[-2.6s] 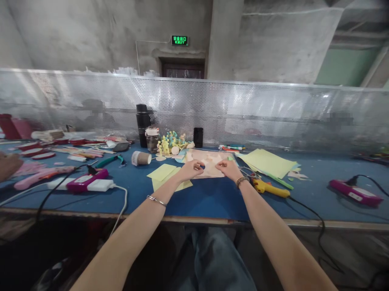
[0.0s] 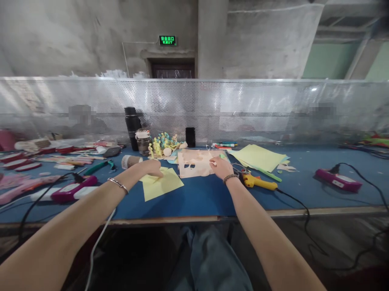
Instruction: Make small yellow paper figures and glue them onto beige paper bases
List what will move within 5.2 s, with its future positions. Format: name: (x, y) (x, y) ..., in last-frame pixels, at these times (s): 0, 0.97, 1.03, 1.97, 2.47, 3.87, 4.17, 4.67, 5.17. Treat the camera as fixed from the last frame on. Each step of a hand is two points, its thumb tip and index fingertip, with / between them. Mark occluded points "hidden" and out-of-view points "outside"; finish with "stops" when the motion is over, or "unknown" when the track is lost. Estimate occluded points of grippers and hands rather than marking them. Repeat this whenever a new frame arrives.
beige paper sheet with cut-out holes: (199, 162) (195, 169) stops
small yellow paper sheet: (162, 184) (162, 184) (162, 183) (168, 176) (186, 159) (187, 153) (192, 148) (190, 143) (193, 155)
left hand: (161, 177)/(159, 174) (170, 189)/(170, 179) (172, 190)/(170, 185) (166, 179)/(170, 179) (185, 155)/(187, 153) (178, 153)/(180, 148) (184, 158)/(176, 141) (185, 157)/(185, 152) (187, 160)/(187, 153)
right hand: (211, 163)/(210, 161) (214, 164)/(211, 161) (214, 164)/(211, 161) (214, 164)/(211, 161) (209, 153)/(205, 154) (204, 160)/(204, 156) (207, 157)/(210, 154) (212, 152)/(215, 149) (206, 160)/(206, 153)

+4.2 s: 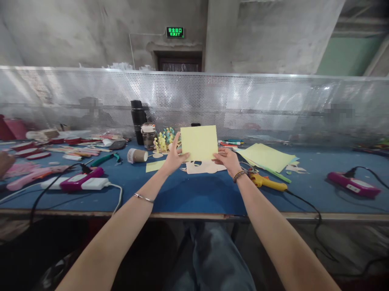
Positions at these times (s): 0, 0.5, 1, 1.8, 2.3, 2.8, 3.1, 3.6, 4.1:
small yellow paper sheet: (199, 143) (198, 138) (201, 151) (200, 140) (201, 142) (197, 145) (197, 144) (198, 144) (193, 143)
left hand: (190, 153)/(183, 135) (191, 153)/(191, 148) (194, 156)/(194, 149) (193, 155)/(185, 137) (192, 157)/(185, 135) (184, 148)/(182, 142) (185, 149)/(185, 145) (185, 150)/(185, 147) (181, 151)/(180, 148)
right hand: (214, 154)/(217, 151) (219, 148)/(222, 145) (213, 156)/(213, 150) (212, 156)/(217, 154) (215, 152)/(217, 154) (211, 156)/(213, 157) (217, 150)/(216, 150) (216, 155)/(213, 149) (215, 151)/(216, 153)

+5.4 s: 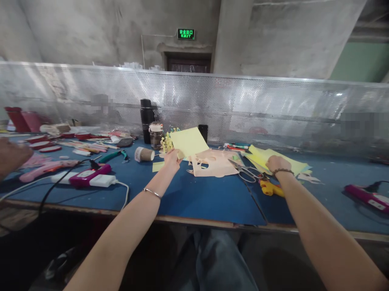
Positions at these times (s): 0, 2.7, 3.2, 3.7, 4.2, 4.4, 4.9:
small yellow paper sheet: (189, 142) (205, 157) stops
large yellow paper sheet: (272, 160) (216, 184) (213, 183) stops
left hand: (180, 152)/(178, 148) (199, 210)/(197, 212) (195, 200)/(192, 207) (218, 240)/(227, 219) (221, 242)/(223, 213) (220, 240)/(222, 211) (214, 236)/(215, 210)
right hand: (268, 164)/(269, 164) (261, 250)/(252, 240) (231, 207)/(233, 213) (230, 206)/(234, 212) (231, 222)/(224, 210) (221, 229)/(219, 209) (220, 229)/(220, 209)

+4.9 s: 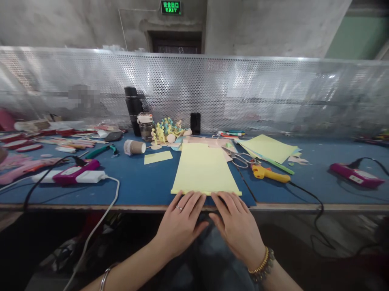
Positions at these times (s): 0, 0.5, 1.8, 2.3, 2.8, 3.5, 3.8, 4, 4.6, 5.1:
large yellow paper sheet: (205, 171) (205, 171) (204, 173) (206, 173) (204, 173) (189, 121) (201, 113) (202, 113) (197, 117) (207, 137)
left hand: (206, 220)/(207, 197) (208, 221)/(207, 197) (180, 211)/(179, 195) (174, 203)/(176, 197) (188, 161)/(181, 165) (182, 131)/(181, 134) (191, 138)/(192, 140) (202, 150)/(200, 148) stops
right hand: (212, 214)/(212, 195) (212, 214)/(210, 195) (246, 213)/(244, 198) (234, 208)/(228, 191) (231, 207)/(223, 196) (214, 133)/(211, 135) (211, 142)/(209, 141) (213, 140)/(211, 141) (208, 145)/(208, 146) (232, 133)/(232, 134)

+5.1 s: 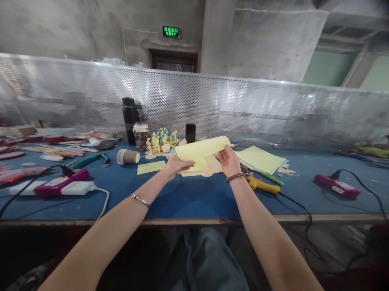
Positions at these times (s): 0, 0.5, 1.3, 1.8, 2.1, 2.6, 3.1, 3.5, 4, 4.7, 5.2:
large yellow paper sheet: (202, 149) (203, 153) (198, 152) (194, 147) (195, 149) (197, 148) (183, 139) (178, 136) (184, 137) (189, 142) (160, 136)
metal scissors: (235, 169) (235, 169) (235, 169) (235, 169) (235, 169) (235, 169) (223, 163) (227, 166) (228, 149) (228, 146) (199, 159)
left hand: (195, 163)/(193, 158) (195, 163)/(193, 158) (191, 159)/(191, 153) (188, 155)/(183, 144) (188, 154)/(183, 143) (192, 159)/(189, 156) (185, 153)/(184, 156) (183, 151)/(183, 154) (187, 154)/(187, 158) (193, 156)/(193, 161) (176, 147)/(180, 151)
right hand: (225, 145)/(226, 146) (201, 158)/(202, 159) (207, 153)/(208, 155) (218, 147)/(220, 152) (199, 161)/(202, 163) (207, 155)/(207, 157) (223, 166)/(224, 164) (230, 171)/(233, 166) (223, 147)/(224, 155) (215, 148)/(217, 152) (202, 159)/(201, 168)

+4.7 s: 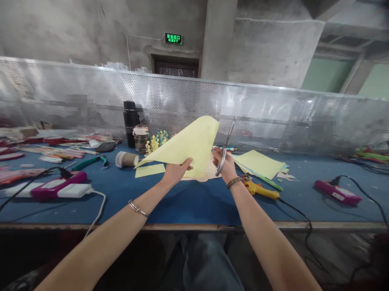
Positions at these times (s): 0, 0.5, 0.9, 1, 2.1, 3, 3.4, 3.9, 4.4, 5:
large yellow paper sheet: (187, 145) (158, 140) (147, 142) (150, 143) (158, 139) (158, 138) (158, 138) (161, 139) (165, 138) (165, 138)
metal scissors: (225, 150) (203, 163) (201, 165) (200, 166) (201, 166) (200, 164) (200, 164) (200, 163) stops
left hand: (192, 160)/(192, 165) (175, 150)/(178, 154) (172, 147)/(174, 149) (173, 148)/(176, 150) (177, 150)/(182, 157) (177, 150)/(182, 157) (176, 150)/(182, 157) (177, 150)/(183, 157) stops
right hand: (213, 152)/(215, 156) (200, 163)/(199, 171) unknown

